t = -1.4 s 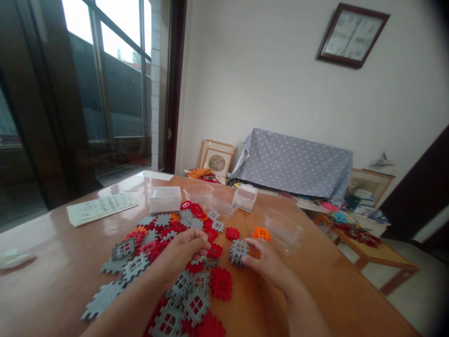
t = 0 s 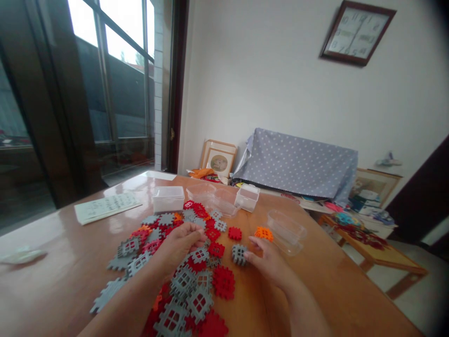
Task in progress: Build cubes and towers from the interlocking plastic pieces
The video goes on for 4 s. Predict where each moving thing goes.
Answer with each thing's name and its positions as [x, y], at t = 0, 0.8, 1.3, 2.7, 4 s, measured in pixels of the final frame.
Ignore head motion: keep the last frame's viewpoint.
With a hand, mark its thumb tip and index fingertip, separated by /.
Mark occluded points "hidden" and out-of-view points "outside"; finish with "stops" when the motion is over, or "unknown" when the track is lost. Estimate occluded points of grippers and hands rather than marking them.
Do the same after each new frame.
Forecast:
gray window tile: hidden hidden hidden [207, 239] [220, 241]
left hand: [206, 231]/[203, 234] [191, 247]/[194, 232] [187, 238]/[188, 238] [203, 238]/[197, 217] [214, 243]/[212, 249]
right hand: [246, 254]/[249, 239] [219, 269]/[217, 269] [219, 268]/[215, 265] [216, 257]/[213, 259] [226, 255]/[228, 231]

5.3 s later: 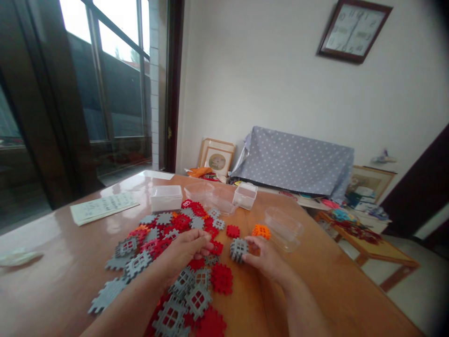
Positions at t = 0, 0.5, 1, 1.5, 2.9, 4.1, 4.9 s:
gray window tile: hidden hidden [196, 249] hidden [188, 246] [207, 249] [213, 239]
left hand: [212, 236]/[211, 242] [213, 236]/[211, 243] [197, 226]/[196, 230] unknown
right hand: [245, 257]/[243, 241] [245, 259]/[243, 243] [242, 245]/[242, 240] [212, 275]/[209, 259] [211, 273]/[208, 263] [209, 265]/[213, 239] [219, 251]/[221, 240]

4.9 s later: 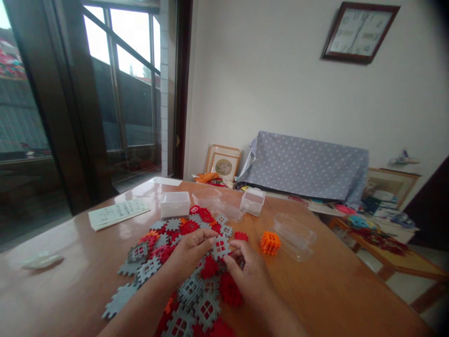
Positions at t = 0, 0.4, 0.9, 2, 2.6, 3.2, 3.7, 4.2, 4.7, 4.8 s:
gray window tile: [221, 246] [219, 247] [218, 250] [220, 251] [223, 249] [259, 238] [252, 254] [249, 256] [241, 258] [241, 258]
left hand: [216, 240]/[218, 238] [215, 239]/[219, 237] [215, 239]/[215, 242] [217, 241]/[218, 243] [216, 239]/[218, 239] [214, 236]/[213, 238] [213, 237]/[212, 242] [207, 236]/[206, 240] [204, 251]/[198, 253] [199, 260]/[198, 258]
right hand: [228, 259]/[229, 247] [226, 261]/[228, 252] [224, 266]/[228, 238] [226, 264]/[228, 239] [228, 263]/[230, 239] [262, 247]/[265, 232] [255, 263]/[255, 250] [252, 267]/[254, 251] [248, 251]/[247, 248] [241, 254]/[240, 252]

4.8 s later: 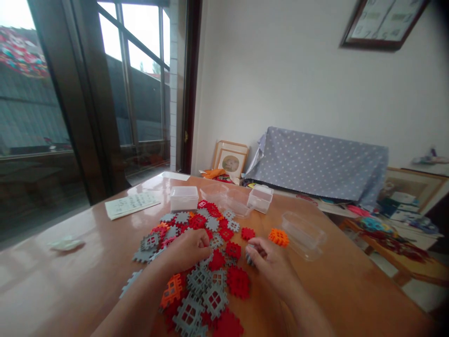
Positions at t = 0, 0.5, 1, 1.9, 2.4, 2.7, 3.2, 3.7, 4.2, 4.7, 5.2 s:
gray window tile: hidden [219, 242] [229, 241] [230, 237] [232, 240] [233, 240] [236, 239] [236, 240] [237, 242] [248, 236] [259, 248]
left hand: [207, 252]/[206, 250] [219, 235]/[216, 236] [227, 239]/[226, 232] [226, 242]/[225, 238] [227, 241]/[225, 240] [227, 241]/[226, 240] [229, 241]/[228, 242] [229, 242]/[228, 243] [230, 243]/[229, 246] [229, 241]/[230, 242] [225, 234]/[224, 237]

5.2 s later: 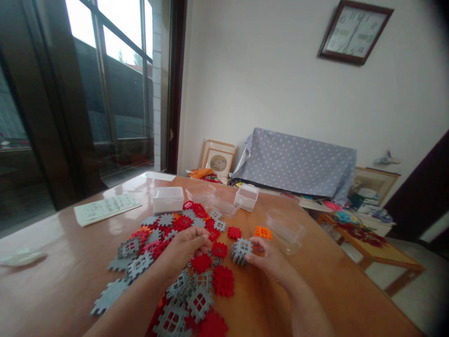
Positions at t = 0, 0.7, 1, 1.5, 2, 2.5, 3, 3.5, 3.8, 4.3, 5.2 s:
solid red tile: hidden hidden hidden hidden [191, 239] [191, 239] [193, 239] [194, 233] [208, 240] [212, 244] [234, 231]
left hand: [210, 236]/[209, 238] [209, 236]/[209, 240] [209, 235]/[209, 240] [205, 231]/[203, 236] [182, 229]/[184, 229] [192, 247]/[196, 240] [187, 247]/[191, 244] [190, 226]/[194, 227] [205, 233]/[206, 233] [208, 235]/[208, 232] [202, 227]/[201, 232]
right hand: [248, 257]/[248, 242] [246, 262]/[246, 244] [246, 260]/[245, 244] [245, 250]/[249, 235] [216, 263]/[218, 270] [208, 275]/[205, 273] [209, 274]/[206, 271] [213, 266]/[210, 263] [216, 260]/[220, 234] [219, 259]/[222, 237] [239, 238]/[240, 229]

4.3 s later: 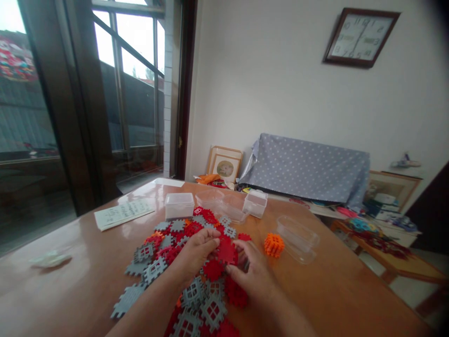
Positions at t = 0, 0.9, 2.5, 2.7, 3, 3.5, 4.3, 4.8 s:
solid red tile: [227, 250] [246, 237] stops
left hand: [222, 241]/[220, 238] [215, 233]/[214, 238] [217, 237]/[217, 241] [228, 246]/[229, 245] [239, 251]/[245, 250] [240, 248]/[248, 252] [245, 253]/[254, 255] [241, 248]/[251, 250]
right hand: [232, 266]/[234, 244] [250, 245]/[251, 236] [258, 239]/[259, 232] [259, 254]/[265, 240] [256, 279]/[259, 253] [258, 275]/[259, 269] [258, 270]/[256, 263] [261, 270]/[262, 264]

